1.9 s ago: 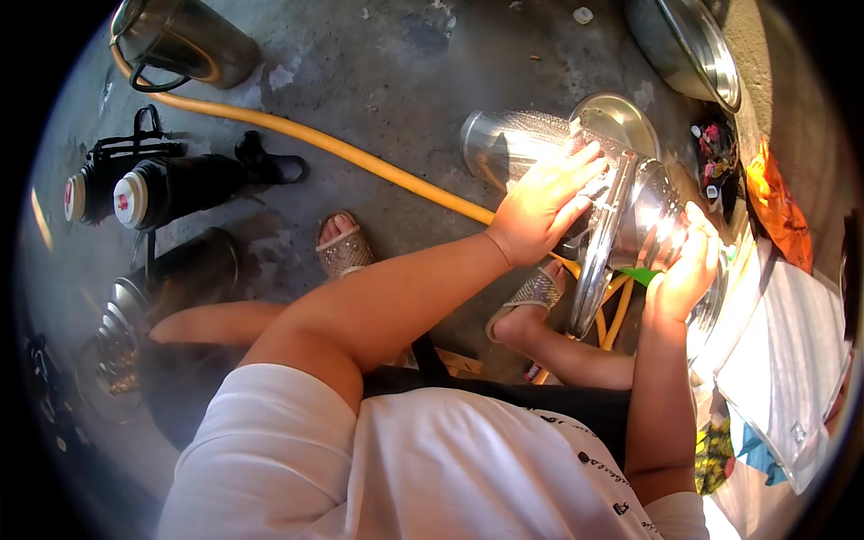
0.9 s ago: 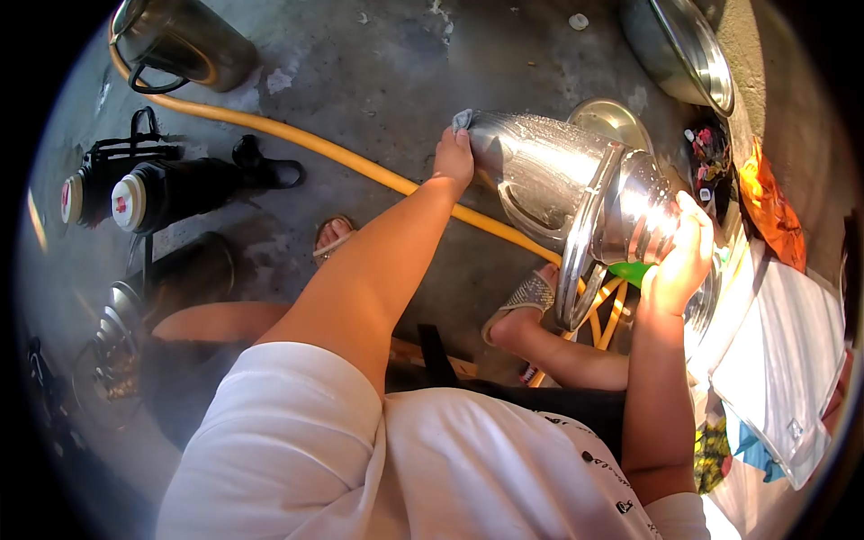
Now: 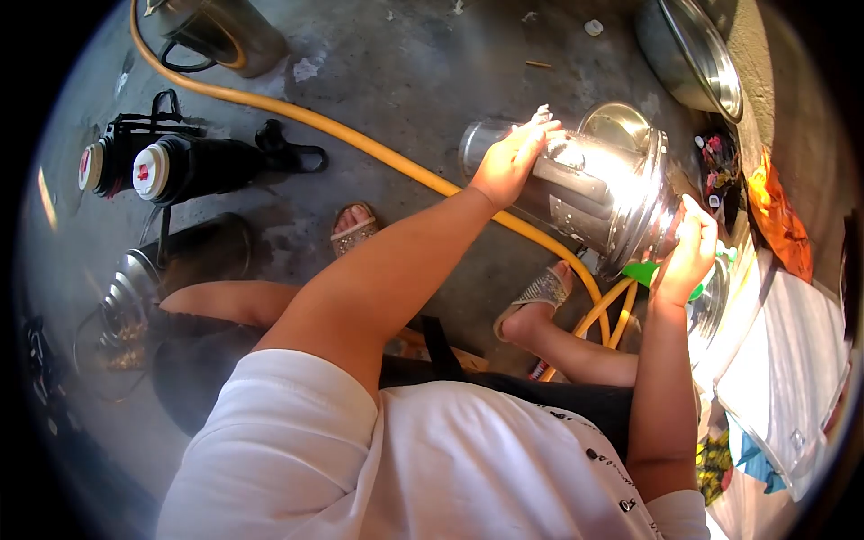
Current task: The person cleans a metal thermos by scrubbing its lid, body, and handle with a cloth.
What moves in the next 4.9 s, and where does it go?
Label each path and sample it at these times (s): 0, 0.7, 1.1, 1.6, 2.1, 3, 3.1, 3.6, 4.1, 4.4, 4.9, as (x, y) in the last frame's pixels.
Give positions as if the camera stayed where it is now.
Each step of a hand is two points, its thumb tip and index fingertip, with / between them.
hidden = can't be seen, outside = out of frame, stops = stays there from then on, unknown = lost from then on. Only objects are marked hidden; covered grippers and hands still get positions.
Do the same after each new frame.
shiny steel thermos with loop handle: (583, 184) (589, 181) (589, 181) (591, 183) (609, 182) (582, 153) (585, 143) (589, 151) (599, 160) (588, 147) (590, 142)
small grey-white cloth: (543, 113) (462, 133) (484, 114) (491, 108) (606, 170) hidden hidden hidden hidden hidden hidden
left hand: (540, 137)/(558, 136) (464, 138)/(454, 138) (488, 114)/(484, 110) (490, 111)/(488, 109) (599, 204)/(591, 163) (581, 162)/(581, 134) (586, 154)/(591, 134) (620, 168)/(614, 164) (607, 171)/(609, 152) (512, 116)/(510, 100) (564, 116)/(567, 95)
right hand: (689, 213)/(684, 203) (692, 205)/(688, 194) (695, 221)/(691, 213) (695, 211)/(687, 204) (698, 219)/(691, 212) (628, 211)/(625, 206) (627, 211)/(623, 208) (641, 222)/(655, 209) (673, 193)/(684, 174) (684, 171)/(689, 158) (692, 173)/(693, 158)

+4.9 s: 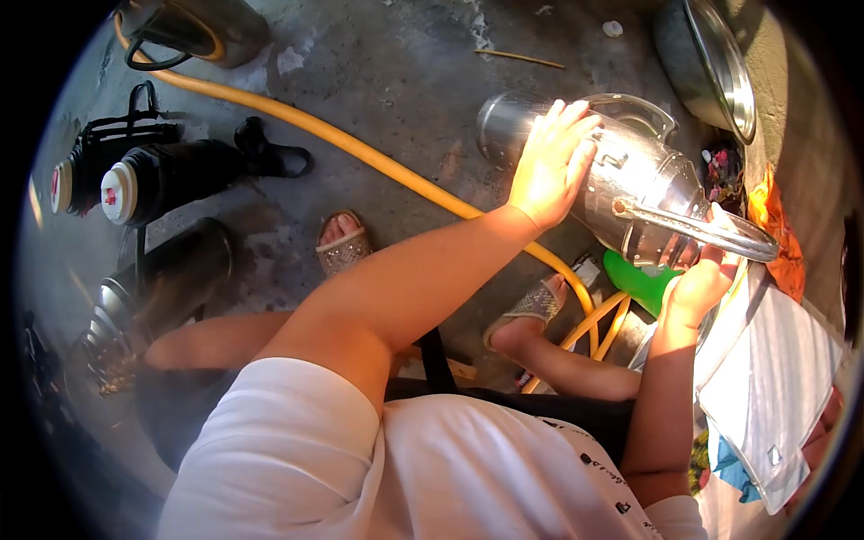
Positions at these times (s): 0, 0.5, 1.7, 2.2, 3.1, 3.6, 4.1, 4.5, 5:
shiny steel thermos with loop handle: (607, 173) (607, 172) (611, 186) (618, 222) (621, 260) (616, 255) (598, 244) (599, 264) (604, 267)
small grey-white cloth: hidden hidden (562, 100) (577, 129) (564, 154) (553, 152) (480, 193) (500, 153) (512, 162)
left hand: (585, 145)/(590, 118) (534, 148)/(520, 119) (563, 109)/(564, 106) (579, 132)/(578, 135) (569, 164)/(561, 154) (565, 165)/(553, 155) (475, 202)/(462, 192) (493, 171)/(485, 171) (544, 199)/(561, 170)
right hand: (713, 225)/(715, 208) (715, 229)/(717, 218) (676, 241)/(697, 230) (647, 272)/(675, 252) (661, 294)/(670, 289) (660, 292)/(670, 286) (673, 280)/(681, 274) (666, 293)/(675, 287) (658, 302)/(667, 296)

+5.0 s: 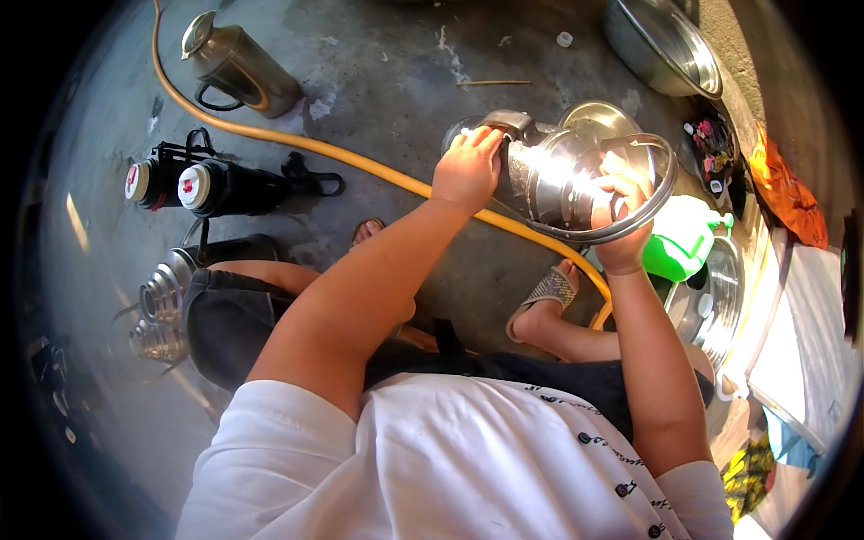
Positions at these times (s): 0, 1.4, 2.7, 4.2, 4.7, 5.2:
shiny steel thermos with loop handle: (540, 173) (529, 185) (524, 169) (537, 180) (546, 184) (522, 180)
small grey-white cloth: (467, 132) (511, 168) (480, 137) (495, 104) (508, 149) (483, 120)
left hand: (497, 153)/(503, 130) (507, 182)/(510, 164) (473, 153)/(477, 132) (528, 130)/(530, 123) (500, 147)/(505, 160) (501, 128)/(504, 131)
right hand: (603, 193)/(603, 181) (588, 207)/(595, 194) (584, 194)/(588, 179) (577, 201)/(583, 189) (629, 202)/(627, 191) (611, 198)/(608, 188)

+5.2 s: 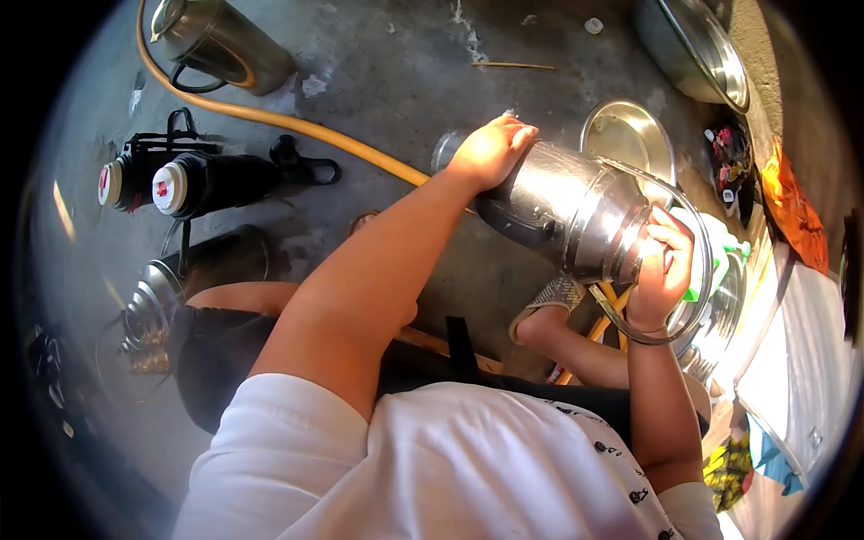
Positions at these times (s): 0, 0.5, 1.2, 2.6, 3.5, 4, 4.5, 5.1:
shiny steel thermos with loop handle: (556, 202) (549, 193) (546, 191) (580, 231) (566, 230) (561, 215) (545, 205) (549, 198)
small grey-white cloth: (510, 116) (479, 113) (420, 137) hidden (506, 163) (519, 155) (480, 122) (533, 240)
left hand: (532, 131)/(532, 130) (497, 123)/(501, 133) (453, 125)/(452, 131) (561, 137)/(561, 102) (531, 227)/(545, 172) (528, 220)/(551, 176) (525, 178)/(515, 131) (533, 244)/(521, 233)
right hand: (653, 241)/(651, 228) (652, 234)/(648, 223) (639, 222)/(635, 208) (632, 246)/(639, 229) (624, 214)/(632, 198) (621, 197)/(636, 184) (595, 195)/(622, 181) (614, 179)/(633, 173)

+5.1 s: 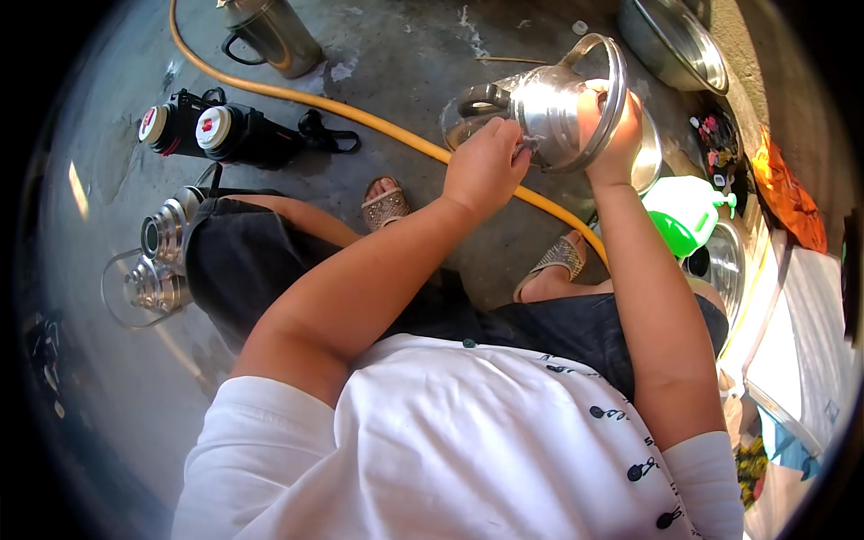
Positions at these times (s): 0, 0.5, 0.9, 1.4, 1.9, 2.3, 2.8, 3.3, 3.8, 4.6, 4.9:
shiny steel thermos with loop handle: (533, 115) (545, 139) (541, 140) (539, 149) (535, 120) (556, 138) (573, 126) (587, 156) (587, 156) (588, 156) (592, 163)
small grey-white cloth: (524, 146) (524, 89) (502, 99) (518, 98) (537, 98) (556, 98) (499, 126) (506, 134) (557, 103) (537, 129) (554, 120)
left hand: (524, 149)/(514, 141) (548, 132)/(546, 103) (498, 99)/(489, 100) (583, 109)/(590, 96) (575, 86)/(578, 63) (557, 124)/(559, 102) (495, 126)/(499, 118) (504, 131)/(504, 138) (570, 132)/(569, 116) (535, 125)/(539, 129) (599, 132)/(604, 139)
right hand: (580, 95)/(594, 90) (602, 139)/(603, 126) (595, 169)/(596, 152) (622, 147)/(605, 140) (647, 112)/(647, 129) (676, 146)/(672, 167) (637, 164)/(658, 182) (650, 100)/(646, 75) (653, 178)/(654, 167) (661, 192)/(658, 184) (656, 198)/(656, 192)

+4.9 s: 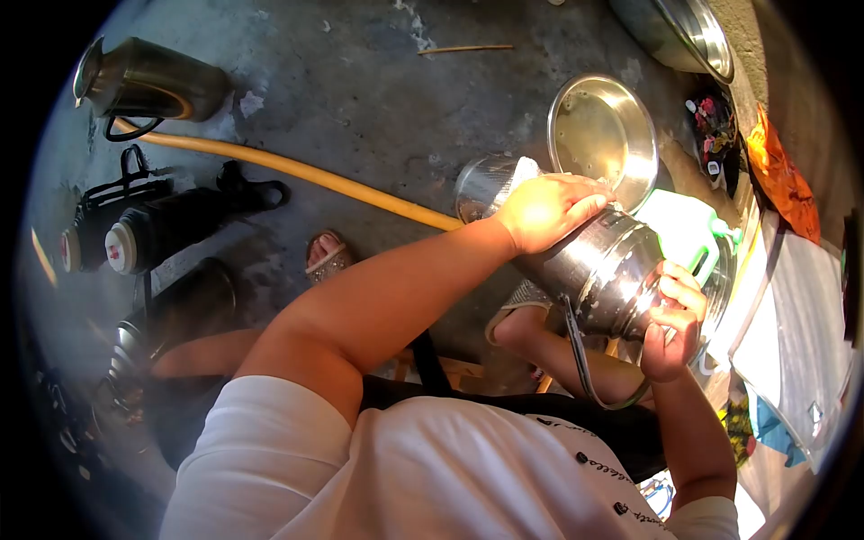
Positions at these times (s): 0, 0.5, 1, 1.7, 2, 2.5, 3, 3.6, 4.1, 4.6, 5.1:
shiny steel thermos with loop handle: (578, 254) (580, 253) (578, 248) (571, 252) (569, 251) (569, 255) (580, 252) (566, 274) (568, 256) (562, 251) (568, 255)
small grey-white cloth: (527, 170) (520, 165) (466, 171) (481, 155) (452, 171) (463, 208) (491, 153) (570, 197) (460, 177) (467, 190) (485, 152)
left hand: (592, 197)/(596, 194) (594, 190)/(583, 195) (469, 177)/(455, 168) (556, 155)/(549, 167) (509, 155)/(509, 150) (482, 196)/(458, 200) (504, 152)/(486, 142) (644, 260)/(638, 254) (480, 173)/(456, 173) (474, 183)/(477, 189) (522, 148)/(518, 151)
right hand: (655, 318)/(657, 310) (649, 327)/(651, 323) (651, 323)/(653, 318) (628, 325)/(632, 319) (640, 332)/(643, 332) (638, 336)/(641, 337) (637, 337)/(642, 331) (624, 354)/(630, 351) (626, 338)/(630, 334) (619, 340)/(628, 329) (614, 348)/(626, 338)

